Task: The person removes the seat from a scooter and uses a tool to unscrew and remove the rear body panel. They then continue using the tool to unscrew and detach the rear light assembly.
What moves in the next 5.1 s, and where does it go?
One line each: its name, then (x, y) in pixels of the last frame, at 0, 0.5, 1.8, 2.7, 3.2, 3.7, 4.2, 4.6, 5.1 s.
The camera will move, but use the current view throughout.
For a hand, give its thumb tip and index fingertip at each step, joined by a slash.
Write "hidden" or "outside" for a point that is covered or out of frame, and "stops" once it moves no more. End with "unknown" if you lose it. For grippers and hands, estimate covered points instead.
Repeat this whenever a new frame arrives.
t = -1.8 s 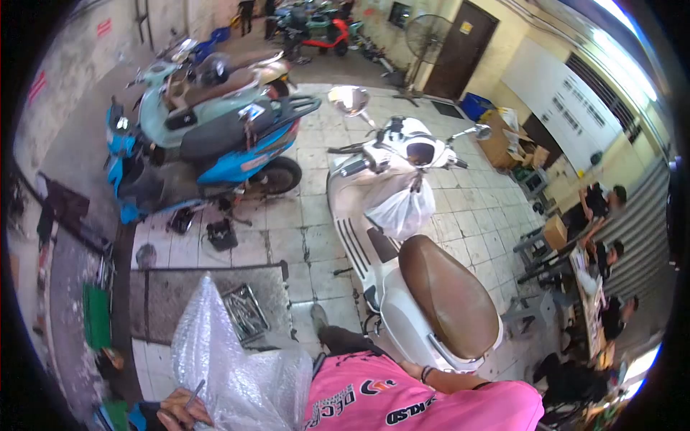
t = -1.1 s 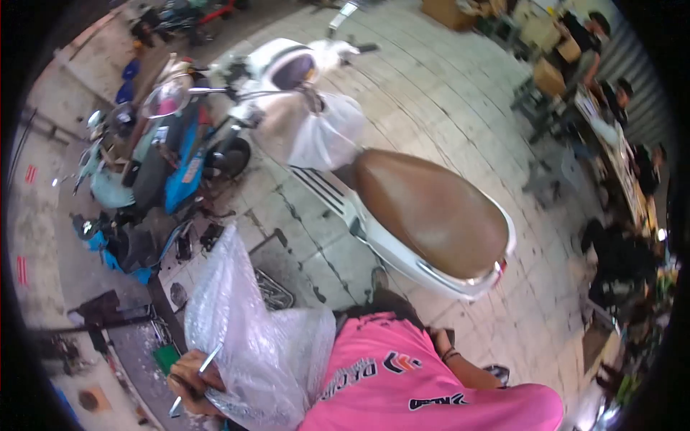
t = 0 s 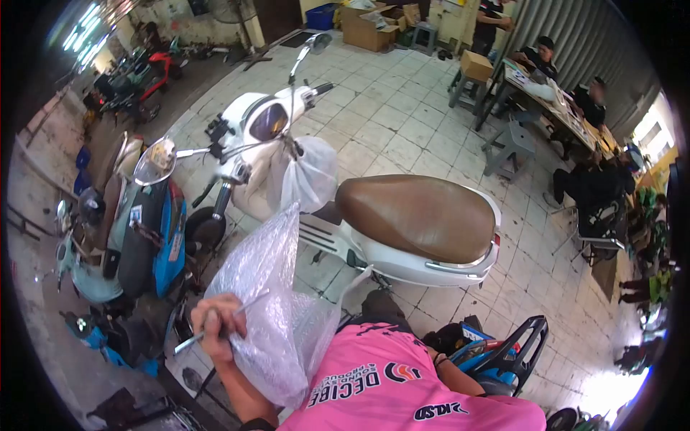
clear bubble wrap bag: (272, 312) (279, 291) (282, 239) (298, 278) (308, 262) (278, 274) (285, 243) (291, 234) (298, 239)
L-shaped metal hex key: (221, 321) (257, 247) (250, 272) hidden hidden hidden hidden hidden hidden
brown scooter seat: (418, 217) (418, 217) (418, 217) (418, 217) (418, 217) (412, 224) (414, 202) (415, 227) (414, 200)
left hand: (208, 307)/(228, 328) (267, 225)/(270, 248) (274, 280)/(259, 271) (303, 298)/(290, 294) (300, 287)/(288, 278) (274, 295)/(267, 287) (267, 240)/(262, 230) (277, 224)/(271, 217) (275, 229)/(268, 226)
right hand: (411, 350)/(410, 347) (299, 328)/(285, 300) (302, 214)/(295, 218) (289, 146)/(292, 155) (369, 136)/(371, 138) (493, 206)/(499, 228) (478, 186)/(499, 197) (487, 222)/(493, 223) (481, 166)/(485, 171)

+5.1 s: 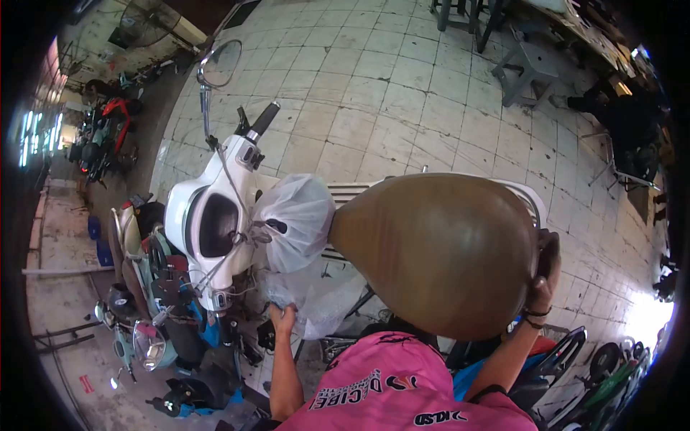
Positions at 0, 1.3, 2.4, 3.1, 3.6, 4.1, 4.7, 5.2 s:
clear bubble wrap bag: (318, 302) (351, 268) hidden hidden hidden hidden hidden hidden
brown scooter seat: (440, 253) (448, 242) (421, 255) (427, 273) (373, 274) (388, 284) (320, 275) (362, 292)
white plastic bag with black logo: (294, 222) (294, 222) (298, 170) (323, 177) (325, 212) (298, 178) (326, 144) (326, 144)
left hand: (290, 304)/(282, 298) (327, 255)/(324, 248) (295, 197)/(302, 196) (288, 157)/(298, 150) (275, 255)/(278, 246) (277, 204)/(282, 198) (267, 262)/(274, 254) (372, 290)/(376, 290)
right hand: (539, 282)/(541, 239) (559, 239)/(545, 231) (493, 302)/(502, 237) (465, 307)/(488, 237) (389, 311)/(423, 232) (420, 332)/(468, 227) (307, 326)/(325, 224) (354, 327)/(376, 267)

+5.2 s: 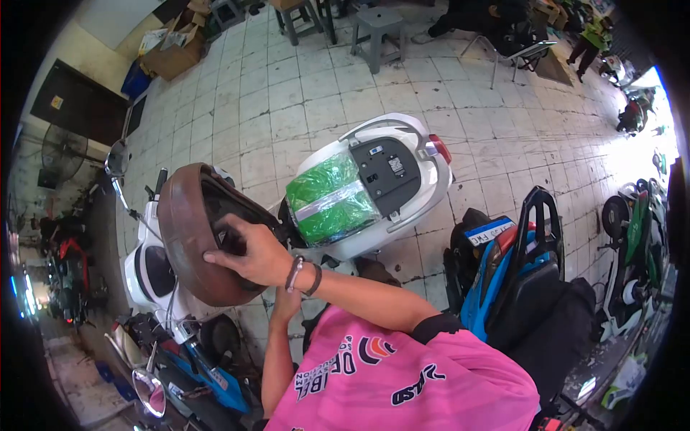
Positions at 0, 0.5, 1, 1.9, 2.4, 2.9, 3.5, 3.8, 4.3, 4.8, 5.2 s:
L-shaped metal hex key: hidden hidden hidden (341, 133) (339, 135) (335, 131) (342, 133) (342, 134) (337, 140) stops
brown scooter seat: (213, 234) (220, 223) (218, 234) (221, 253) stops
green package in clear plastic: (331, 199) (331, 199) (331, 199) (331, 199) (331, 199) (331, 199) (331, 199) (331, 199) (331, 199) (331, 199) (318, 169)
left hand: (287, 265)/(297, 267) (264, 200)/(286, 201) (265, 169)/(262, 166) (325, 126)/(323, 130) (321, 125)/(319, 127) (322, 118)/(320, 113) (335, 127)/(333, 115) (340, 133)/(332, 126) (335, 139)/(324, 138) (325, 158)/(320, 150) (322, 170)/(294, 162)
right hand: (214, 258)/(219, 216) (300, 257)/(303, 233) (331, 178)/(334, 183) (355, 136)/(355, 132) (353, 138)/(353, 136) (353, 139)/(354, 138) (352, 141)/(355, 140) (353, 140)/(356, 138) (351, 143)/(351, 135) (343, 158)/(346, 154) (323, 161)/(321, 152)

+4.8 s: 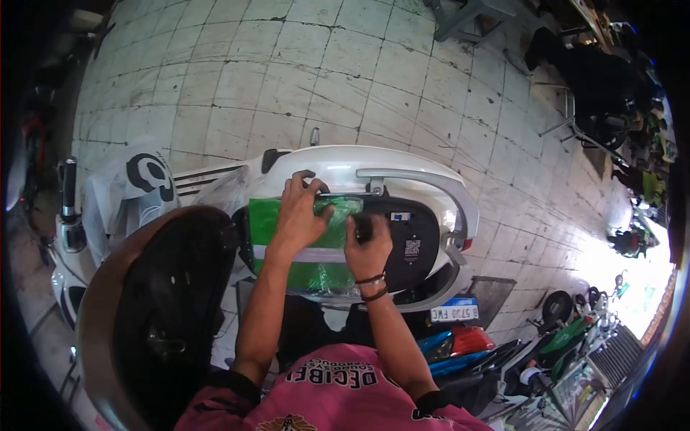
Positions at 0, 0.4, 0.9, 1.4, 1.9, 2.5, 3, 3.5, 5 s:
L-shaped metal hex key: (347, 195) (356, 197) (368, 200) (377, 219) (408, 201) (392, 197) (389, 193) (387, 194) (342, 168)
left hand: (325, 205)/(322, 188) (312, 219)/(272, 191) (311, 234)/(258, 212) (309, 232)/(257, 208) (309, 234)/(256, 209) (369, 260)/(346, 213) (337, 215)/(333, 188) (333, 219)/(332, 191) (324, 145)/(328, 145)
right hand: (352, 220)/(359, 214) (319, 211)/(321, 192) (318, 228)/(324, 221) (372, 251)/(396, 223) (432, 212)/(433, 200) (403, 210)/(397, 195) (405, 206)/(398, 193) (389, 208)/(395, 196) (370, 180)/(364, 180)

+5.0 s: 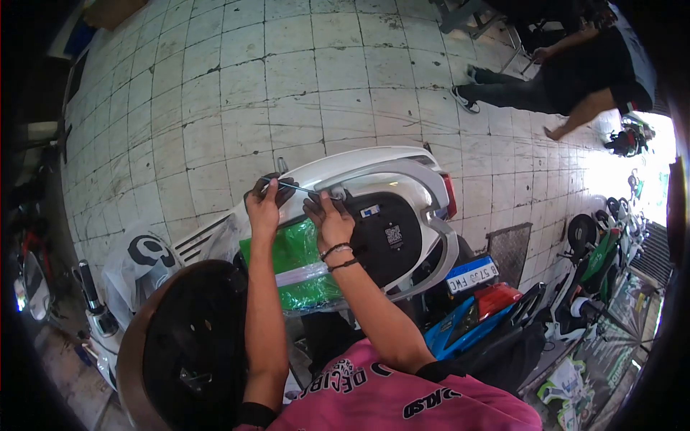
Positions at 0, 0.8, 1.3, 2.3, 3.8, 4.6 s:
L-shaped metal hex key: (299, 189) (327, 155) (328, 157) (323, 167) (313, 220) (344, 216)
green package in clear plastic: (293, 268) (293, 268) (293, 268) (293, 268) (290, 274) (287, 282)
left hand: (275, 176)/(280, 174) (322, 135)/(323, 130) (326, 131)/(327, 129) (310, 135)/(311, 132) (285, 232)/(271, 213) (299, 248)/(257, 230)
right hand: (325, 190)/(322, 192) (347, 181)/(336, 179) (344, 186)/(328, 179) (342, 190)/(328, 187) (311, 231)/(320, 218) (344, 231)/(355, 223)

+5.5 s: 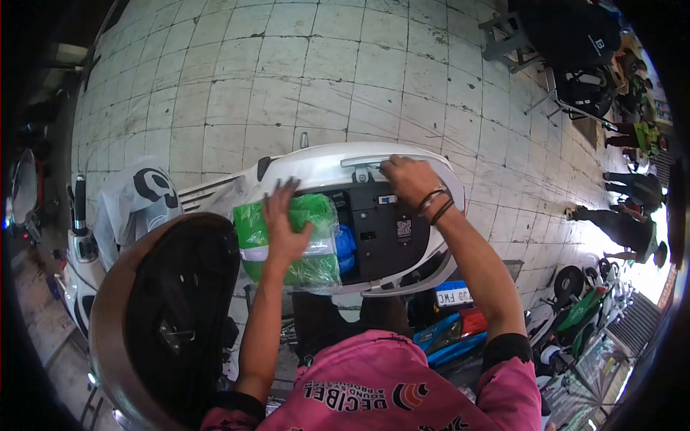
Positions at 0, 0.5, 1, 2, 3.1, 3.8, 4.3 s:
L-shaped metal hex key: (379, 165) (384, 212) (318, 194) (320, 161) (382, 148) (358, 140) (346, 143)
left hand: (320, 217)/(298, 181) (287, 222)/(288, 200) (296, 207)/(295, 186) (300, 144)/(296, 133) (397, 122)/(399, 111) (370, 109)/(370, 103) (333, 113)/(336, 111)
right hand: (392, 172)/(390, 167) (393, 170)/(397, 172) (350, 178)/(349, 185) (357, 168)/(351, 174) (366, 176)/(371, 179) (363, 172)/(367, 173) (365, 172)/(369, 172)

